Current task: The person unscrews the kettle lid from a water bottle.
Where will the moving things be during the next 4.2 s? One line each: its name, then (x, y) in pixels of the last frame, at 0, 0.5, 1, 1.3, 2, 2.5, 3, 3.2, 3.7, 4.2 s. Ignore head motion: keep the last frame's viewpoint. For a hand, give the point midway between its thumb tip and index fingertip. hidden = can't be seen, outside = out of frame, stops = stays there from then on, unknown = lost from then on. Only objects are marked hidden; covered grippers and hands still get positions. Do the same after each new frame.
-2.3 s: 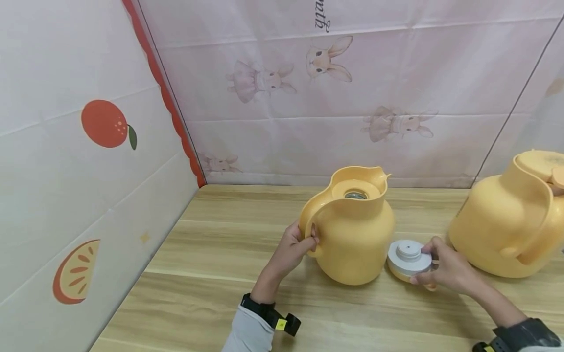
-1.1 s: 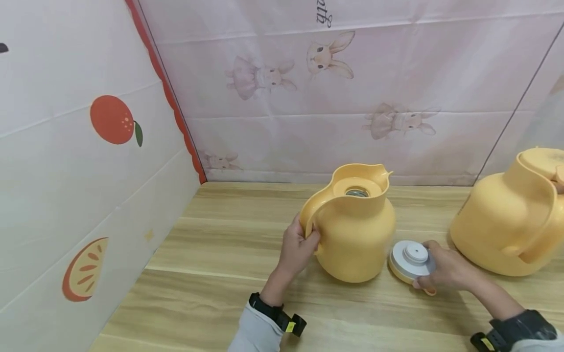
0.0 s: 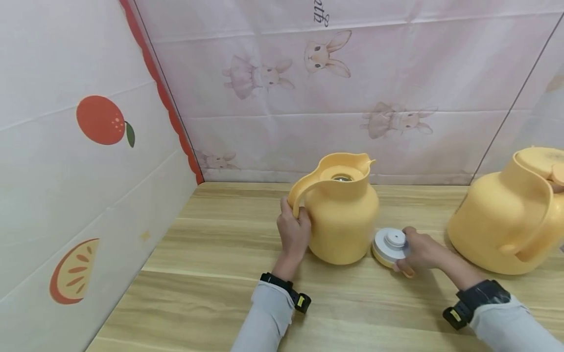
yellow thermos jug: (340, 212) (336, 199) (335, 189) (335, 183) (337, 174) stops
yellow and white jug lid: (391, 247) (383, 237) (378, 223) (376, 215) (375, 202) stops
left hand: (295, 207) (294, 195) (297, 184) (299, 180) (308, 178) (310, 175) (311, 177) (311, 183) (309, 192) (313, 211)
right hand: (394, 250) (385, 240) (382, 230) (378, 225) (379, 213) (373, 217) (372, 214) (376, 215) (367, 217) (374, 222)

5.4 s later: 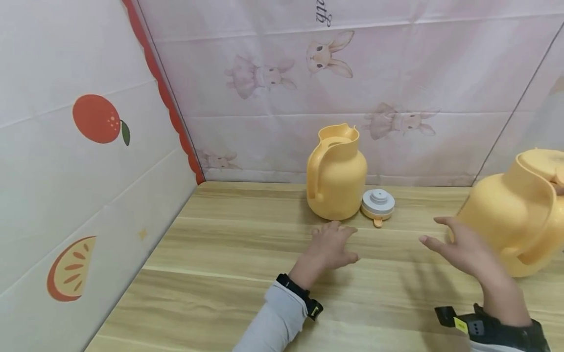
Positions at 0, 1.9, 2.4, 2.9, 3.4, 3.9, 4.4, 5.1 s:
yellow thermos jug with label: (513, 217) (511, 218) (503, 217) (482, 217) (457, 219) (430, 221) (405, 224) (380, 229)
left hand: (354, 242) (381, 240) (376, 239) (366, 237) (352, 239) (341, 241) (329, 240) (316, 239)
right hand: (423, 227) (545, 204) (543, 209) (522, 217) (500, 217) (476, 223) (449, 227) (426, 229)

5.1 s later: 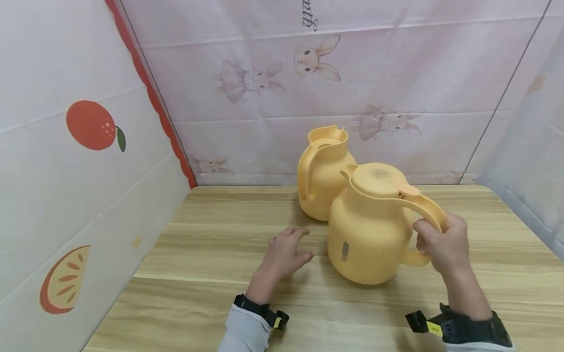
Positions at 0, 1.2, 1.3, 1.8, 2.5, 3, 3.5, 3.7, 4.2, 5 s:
yellow thermos jug with label: (370, 229) (345, 236) (345, 235) (345, 236) (345, 237) (345, 236) (345, 236) (345, 237) (345, 238) (348, 241)
yellow and white jug lid: (379, 181) (379, 181) (379, 181) (379, 181) (379, 181) (379, 181) (379, 181) (379, 181) (356, 190) (356, 189)
left hand: (308, 240) (290, 243) (290, 243) (294, 240) (297, 219) (306, 205) (328, 198) (337, 195) (363, 193) (369, 194)
right hand: (413, 228) (386, 228) (386, 228) (387, 228) (385, 229) (386, 231) (390, 235) stops

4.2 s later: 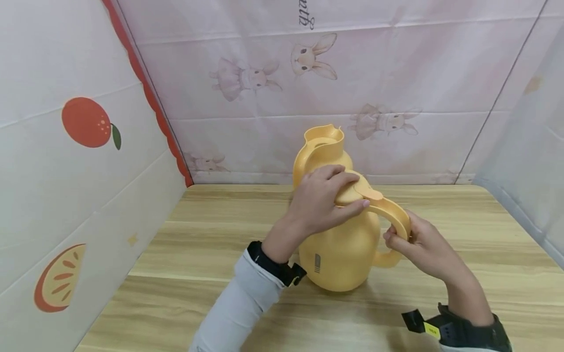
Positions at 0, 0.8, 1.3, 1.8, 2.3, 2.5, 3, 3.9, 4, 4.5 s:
left hand: (358, 192) (364, 193) (364, 194) (357, 187) (350, 178) (347, 176) (328, 168) (318, 207) (321, 210) (358, 218)

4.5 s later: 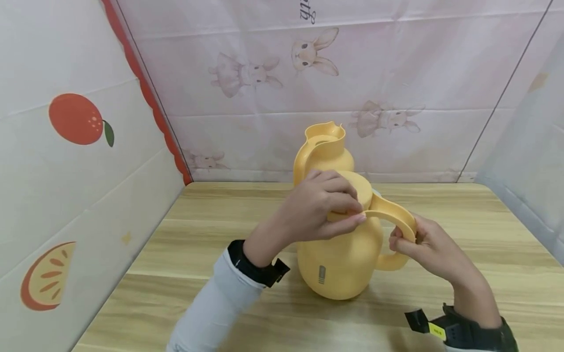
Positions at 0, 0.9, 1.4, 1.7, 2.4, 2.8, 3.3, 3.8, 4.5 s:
left hand: (356, 218) (371, 180) (353, 168) (334, 162) (310, 188) (313, 201) (316, 198) (339, 192) (356, 192)

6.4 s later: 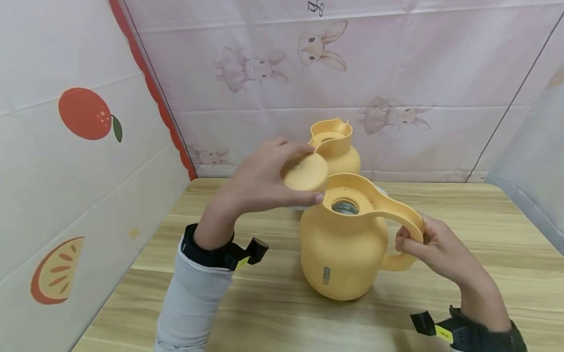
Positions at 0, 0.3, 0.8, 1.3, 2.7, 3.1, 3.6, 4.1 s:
yellow and white jug lid: (305, 175) (294, 180) (284, 189) (282, 203) (281, 224) (280, 234) (276, 235) (273, 245)
left hand: (315, 175) (304, 181) (290, 190) (287, 203) (283, 224) (277, 234) (272, 237) (267, 246)

